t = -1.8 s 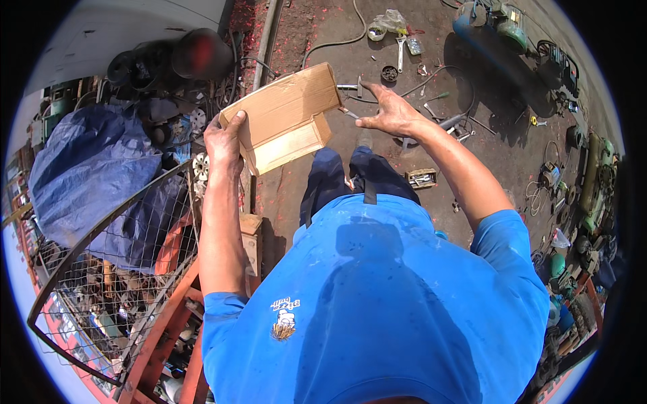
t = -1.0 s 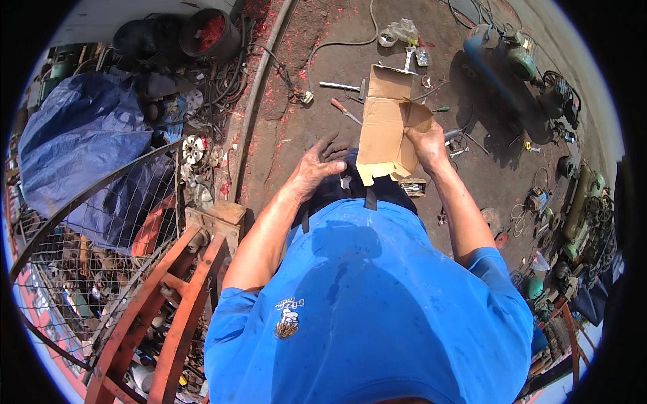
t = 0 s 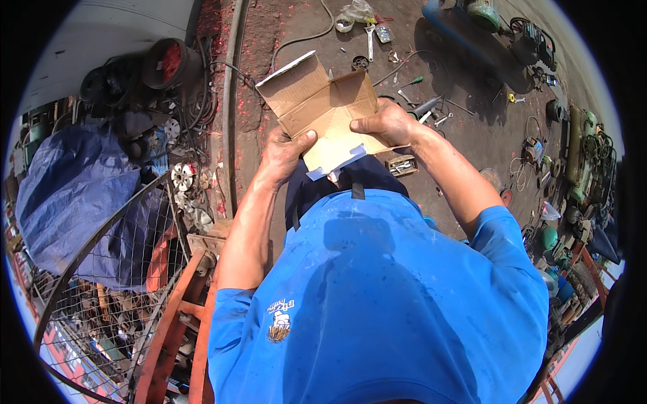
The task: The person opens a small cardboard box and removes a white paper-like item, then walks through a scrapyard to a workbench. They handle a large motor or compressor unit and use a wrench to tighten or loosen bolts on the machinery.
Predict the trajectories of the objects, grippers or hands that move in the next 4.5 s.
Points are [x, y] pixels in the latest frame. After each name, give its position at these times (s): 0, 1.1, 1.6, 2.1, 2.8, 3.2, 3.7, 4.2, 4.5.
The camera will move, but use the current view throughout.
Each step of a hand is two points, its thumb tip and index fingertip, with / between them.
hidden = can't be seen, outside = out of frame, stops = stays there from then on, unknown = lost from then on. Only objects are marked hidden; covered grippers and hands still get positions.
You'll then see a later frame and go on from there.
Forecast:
small white and brown cardboard box: [326, 113] [320, 90] [290, 99] [278, 92] [282, 83] [269, 81] [260, 88] stops
left hand: [314, 131]/[315, 118] [296, 107]/[314, 102] [277, 107]/[279, 104] [263, 103]/[265, 104] [256, 101]/[256, 99] stops
right hand: [351, 125]/[344, 114] [344, 87]/[356, 85] [294, 113]/[307, 104] [287, 95]/[288, 87] [292, 84]/[291, 80] [279, 80]/[275, 72] [270, 83]/[264, 80] [264, 84]/[277, 74] [264, 82]/[280, 78]

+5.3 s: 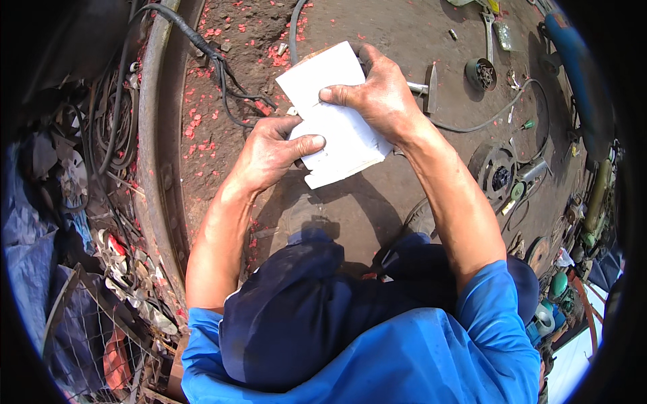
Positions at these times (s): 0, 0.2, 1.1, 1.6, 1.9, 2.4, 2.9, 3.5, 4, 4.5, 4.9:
small white and brown cardboard box: [332, 116] [341, 111] [371, 96] [346, 121] [357, 132] [354, 131] [350, 172] [387, 196] [403, 124] [345, 135] [338, 93]
small white cardboard scrap: hidden [315, 124] [348, 210] stops
larger torn cardboard piece: hidden hidden hidden hidden hidden hidden hidden hidden [332, 233] [341, 186] [341, 186]
left hand: [323, 143]/[320, 137] [329, 150]/[324, 140] [340, 171]/[312, 131] [337, 146]/[339, 136] [321, 135]/[305, 121] [325, 138]/[321, 138] [335, 156]/[318, 122] [346, 188]/[349, 170] [337, 245]/[347, 217] [316, 141]/[319, 132] [249, 120]/[235, 113]
right hand: [322, 97]/[343, 58] [329, 87]/[352, 60] [361, 74]/[394, 38] [338, 102]/[346, 68] [342, 119]/[330, 78] [342, 110]/[347, 93] [354, 165]/[355, 145] [368, 184]/[364, 178] [397, 94]/[400, 85] [351, 120]/[347, 104] [352, 80]/[348, 75]

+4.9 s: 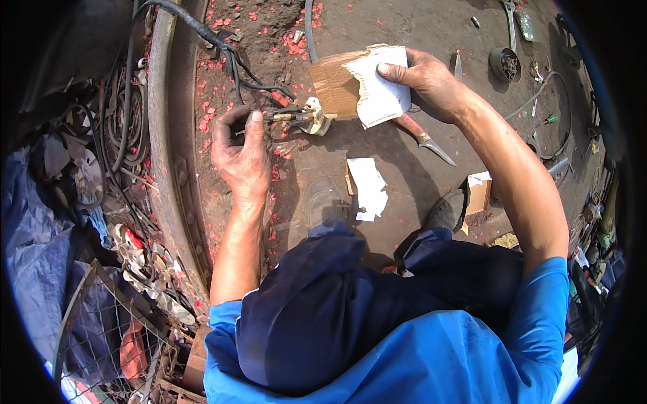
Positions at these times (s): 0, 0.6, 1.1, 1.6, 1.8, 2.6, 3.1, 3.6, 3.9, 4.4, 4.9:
small white and brown cardboard box: [362, 86] [315, 58] [301, 72] [313, 75] [312, 73] [316, 80] [302, 66] [299, 71] [296, 73] [295, 73] [294, 86]
white plug wired to black cable: [307, 116] [309, 106] [309, 105] [313, 105] [315, 104] [319, 104] [322, 102] [320, 99] [319, 100] [319, 103] [317, 114]
left hand: [267, 116]/[252, 108] [247, 84]/[251, 85] [249, 85]/[255, 84] [285, 109]/[265, 87] [293, 117]/[271, 88] [302, 116]/[274, 94] [300, 121]/[291, 112] [280, 113]/[272, 102] [274, 99]/[259, 97] [272, 98]/[256, 90] [271, 113]/[269, 98]
right hand: [377, 72]/[371, 65] [331, 47]/[327, 39] [312, 68]/[307, 56] [331, 75]/[319, 65] [330, 71]/[320, 62] [331, 84]/[317, 64] [315, 52]/[297, 52] [307, 57]/[295, 61] [300, 60]/[292, 68] [302, 58]/[297, 63] [292, 92]/[303, 36]

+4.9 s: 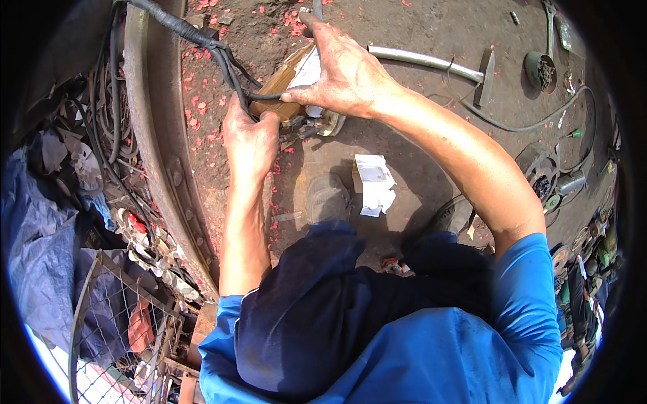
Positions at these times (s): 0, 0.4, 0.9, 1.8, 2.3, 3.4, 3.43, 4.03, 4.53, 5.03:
small white and brown cardboard box: [295, 83] [290, 88] [292, 93] [289, 106] [298, 113] [308, 126] [306, 128] [304, 129] [309, 131] [310, 139]
white plug wired to black cable: [321, 123] [317, 133] [317, 140] [322, 141] [321, 147] [339, 145] [337, 147] [334, 152] [295, 158] hidden
left hand: [268, 113]/[266, 94] [274, 107]/[268, 93] [295, 134]/[275, 121] [282, 143]/[276, 139] [296, 146]/[290, 122] [300, 156]/[292, 134] [300, 157]/[295, 134] [295, 158]/[284, 134] [292, 166]/[288, 151] [297, 166]/[289, 155]
right hand: [293, 91]/[308, 20] [312, 104]/[284, 50] [319, 112]/[297, 50] [318, 105]/[320, 82] [323, 117]/[295, 80] [339, 150]/[346, 137] [339, 150]/[345, 136] [318, 111]/[310, 97] [297, 117]/[290, 102] [300, 128]/[301, 119]

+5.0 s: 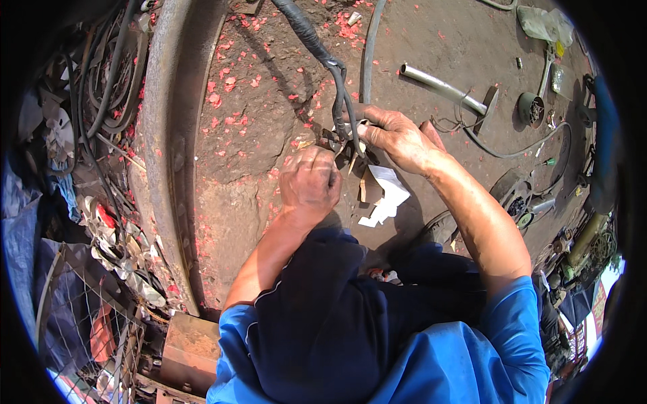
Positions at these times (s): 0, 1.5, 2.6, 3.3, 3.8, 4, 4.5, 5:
small white and brown cardboard box: [349, 141] [316, 127] [345, 94] [351, 108] stops
white plug wired to black cable: hidden [342, 150] [359, 114] [355, 128] stops
left hand: [332, 167]/[329, 154] [342, 165]/[335, 140] [374, 131]/[343, 92] [384, 124]/[366, 71] unknown
right hand: [358, 128]/[347, 120] [368, 170]/[374, 128] [386, 135]/[401, 103] [424, 113]/[418, 100] [613, 153]/[599, 129] unknown

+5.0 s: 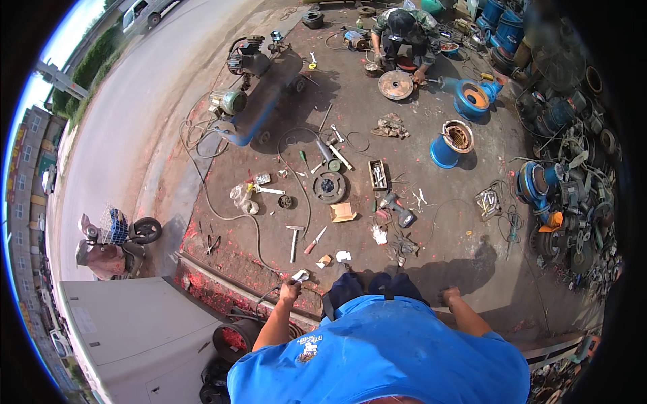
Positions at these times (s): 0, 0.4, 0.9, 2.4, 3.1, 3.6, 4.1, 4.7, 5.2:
black switch cover with red button: hidden hidden hidden hidden [254, 19] [243, 23] [256, 30] [321, 102] [322, 135]
left hand: [299, 284]/[300, 285] [332, 269]/[331, 269] [344, 257]/[343, 260] [341, 219]/[339, 223] [309, 62]/[298, 65] [246, 36]/[232, 40] [258, 49]/[247, 54] [330, 117]/[318, 126] [333, 146]/[328, 152]
right hand: [439, 294]/[438, 293] [457, 289]/[456, 285] [450, 325]/[450, 322] [468, 229]/[466, 230] [424, 70]/[424, 72] [403, 62]/[404, 65] [385, 51]/[387, 55] [398, 66]/[399, 69] [408, 86]/[409, 88]

